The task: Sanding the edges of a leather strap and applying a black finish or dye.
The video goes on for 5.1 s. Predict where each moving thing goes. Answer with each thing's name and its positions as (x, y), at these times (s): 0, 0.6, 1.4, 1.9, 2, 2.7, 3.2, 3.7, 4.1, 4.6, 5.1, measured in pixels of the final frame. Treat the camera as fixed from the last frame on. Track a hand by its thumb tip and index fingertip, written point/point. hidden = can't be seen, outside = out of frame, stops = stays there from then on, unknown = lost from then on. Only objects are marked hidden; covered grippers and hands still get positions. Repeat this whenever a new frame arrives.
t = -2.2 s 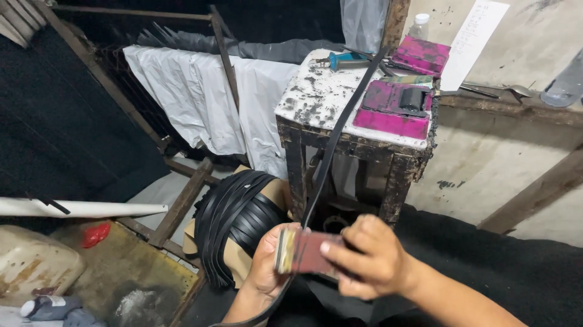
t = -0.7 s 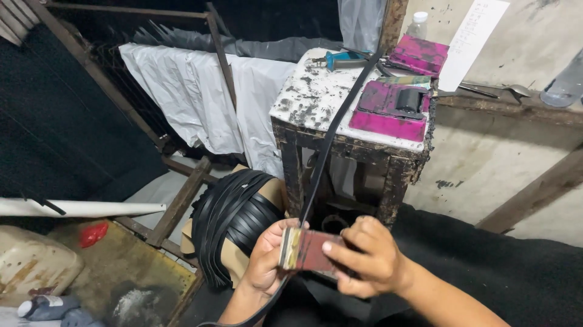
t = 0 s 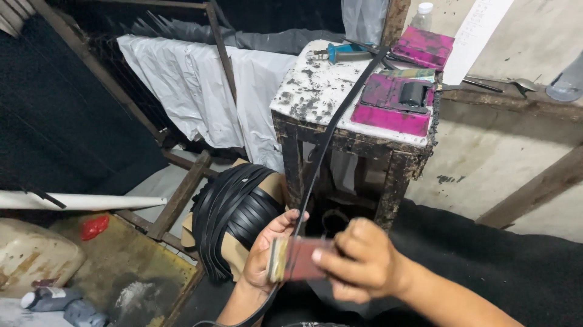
black leather strap: (302, 213) (299, 238) (293, 246) (299, 223) (293, 248) (291, 250) (298, 249) (297, 233) (286, 263) (294, 249) (297, 227)
reddish-brown sanding block: (304, 259) (338, 189) (317, 217) (305, 253) (331, 194) (320, 216) (323, 211) (305, 265) (314, 233) (324, 205) (302, 261)
left hand: (284, 250)/(299, 216) (286, 252)/(299, 223) (285, 259)/(297, 219) (287, 261)/(296, 219) (285, 262)/(298, 219) (283, 264)/(299, 219) (293, 241)/(299, 228) (285, 253)/(301, 210) (286, 258)/(302, 218) (284, 263)/(299, 215) (292, 237)/(294, 221)
right hand: (336, 271)/(323, 248) (354, 211)/(352, 187) (342, 243)/(334, 218) (334, 274)/(321, 245) (351, 217)/(346, 195) (347, 238)/(338, 214) (348, 237)/(343, 213) (333, 282)/(321, 260) (344, 251)/(332, 229) (351, 232)/(343, 207) (329, 276)/(316, 255)

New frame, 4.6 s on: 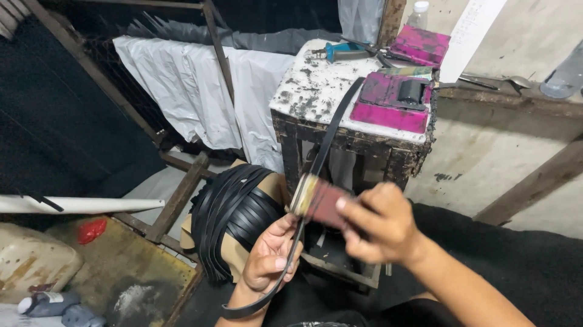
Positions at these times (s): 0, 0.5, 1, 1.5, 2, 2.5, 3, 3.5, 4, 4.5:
black leather strap: (294, 247) (297, 226) (291, 250) (299, 216) (292, 253) (295, 248) (294, 234) (291, 251) (290, 260) (282, 268)
reddish-brown sanding block: (324, 203) (303, 258) (332, 194) (308, 247) (321, 216) (337, 190) (305, 265) (334, 190) (314, 229) (316, 242)
left hand: (285, 261)/(299, 214) (292, 236)/(294, 220) (285, 254)/(297, 211) (284, 256)/(296, 212) (285, 260)/(297, 219) (292, 251)/(301, 205) (287, 247)/(297, 208) (286, 257)/(299, 212) (289, 236)/(296, 226) (291, 247)/(301, 205)
right hand: (351, 228)/(343, 204) (330, 273)/(317, 252) (353, 218)/(348, 195) (337, 271)/(322, 243) (345, 236)/(336, 212) (353, 217)/(353, 191) (338, 293)/(319, 261) (353, 213)/(349, 190) (340, 250)/(330, 227) (345, 260)/(329, 235)

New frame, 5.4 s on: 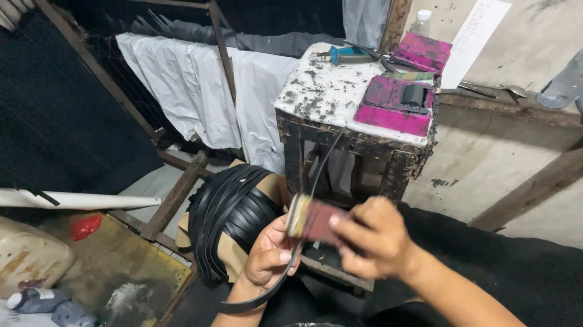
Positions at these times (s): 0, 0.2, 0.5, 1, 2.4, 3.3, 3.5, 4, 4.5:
black leather strap: (291, 262) (291, 260) (300, 228) (290, 260) (294, 264) (307, 227) (299, 264) (279, 287) (295, 272)
reddish-brown sanding block: (319, 221) (324, 206) (306, 258) (337, 189) (338, 204) (313, 260) (346, 193) (320, 255) (344, 208)
left hand: (289, 255)/(308, 218) (289, 254)/(304, 214) (292, 233)/(303, 204) (292, 250)/(306, 206) (298, 249)/(309, 207) (297, 251)/(309, 213) (298, 250)/(314, 217) (301, 239)/(309, 206) (298, 257)/(315, 216)
right hand: (345, 246)/(336, 221) (349, 228)/(342, 206) (338, 281)/(321, 253) (356, 212)/(353, 189) (357, 227)/(355, 206) (341, 279)/(329, 257) (363, 217)/(362, 195) (350, 274)/(335, 251) (365, 229)/(360, 207)

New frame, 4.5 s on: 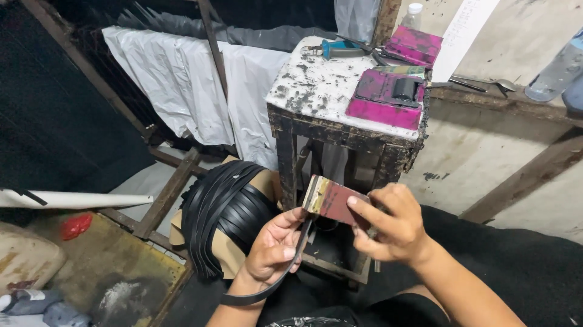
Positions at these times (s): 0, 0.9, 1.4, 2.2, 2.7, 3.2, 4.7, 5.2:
black leather strap: (290, 266) (270, 290) (287, 266) (252, 230) (278, 237) (366, 238) (358, 268) (338, 270)
reddish-brown sanding block: (338, 202) (313, 244) (373, 157) (329, 61) (333, 65) stops
left hand: (293, 251)/(309, 211) (290, 254)/(307, 215) (282, 265)/(301, 228) (260, 207)/(279, 181) (297, 212)/(318, 200) (336, 265)/(344, 257) unknown
right hand: (360, 222)/(354, 201) (341, 275)/(329, 239) (389, 190)/(399, 162) (346, 72)/(348, 51) (318, 200)/(312, 194) (406, 213)/(406, 205) (451, 275)/(462, 283) (370, 277)/(391, 276)

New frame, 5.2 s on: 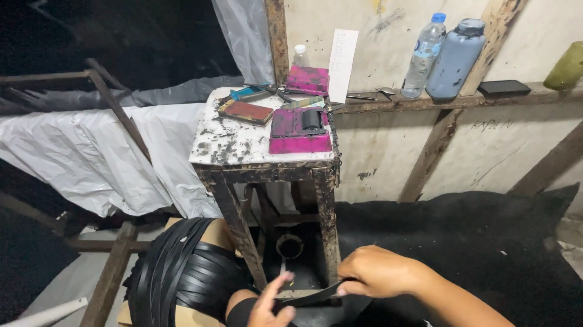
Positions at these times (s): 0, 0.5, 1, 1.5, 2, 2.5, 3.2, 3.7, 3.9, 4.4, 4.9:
black leather strap: (310, 298) (302, 239) (224, 162) (242, 110) (232, 105) (213, 97) (190, 101) (179, 97) (178, 101) (192, 115) (255, 111)
left hand: (286, 307)/(281, 275) (275, 259)/(279, 255) (216, 170)/(215, 166) (228, 108)/(227, 103) (214, 98)/(216, 95) (190, 95)/(192, 92) (158, 114)/(157, 101) (138, 115)/(137, 105) (135, 115)/(136, 107) (161, 124)/(164, 120) (251, 117)/(253, 108)
right hand: (340, 292)/(357, 283) (359, 210)/(364, 208) (354, 117)/(350, 114) (318, 98)/(315, 90) (308, 100)/(312, 100) (307, 99)/(301, 90) (306, 102)/(294, 90) (303, 106)/(296, 97) (301, 107)/(293, 103) (304, 116)/(296, 111) (308, 115)/(299, 110)

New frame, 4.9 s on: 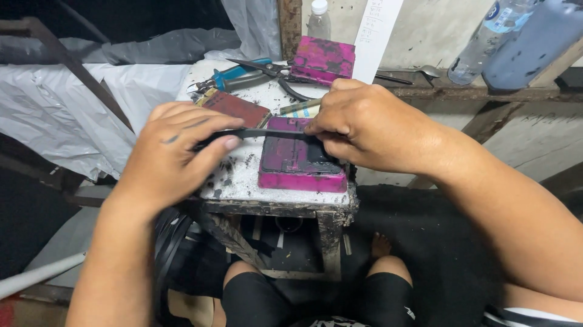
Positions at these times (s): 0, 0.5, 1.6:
black leather strap: (241, 133) (304, 135) (321, 137)
left hand: (235, 143)/(239, 127) (295, 139)/(298, 131) (301, 141)/(304, 135)
right hand: (322, 141)/(310, 132) (329, 140)/(322, 134) (399, 139)/(409, 135)

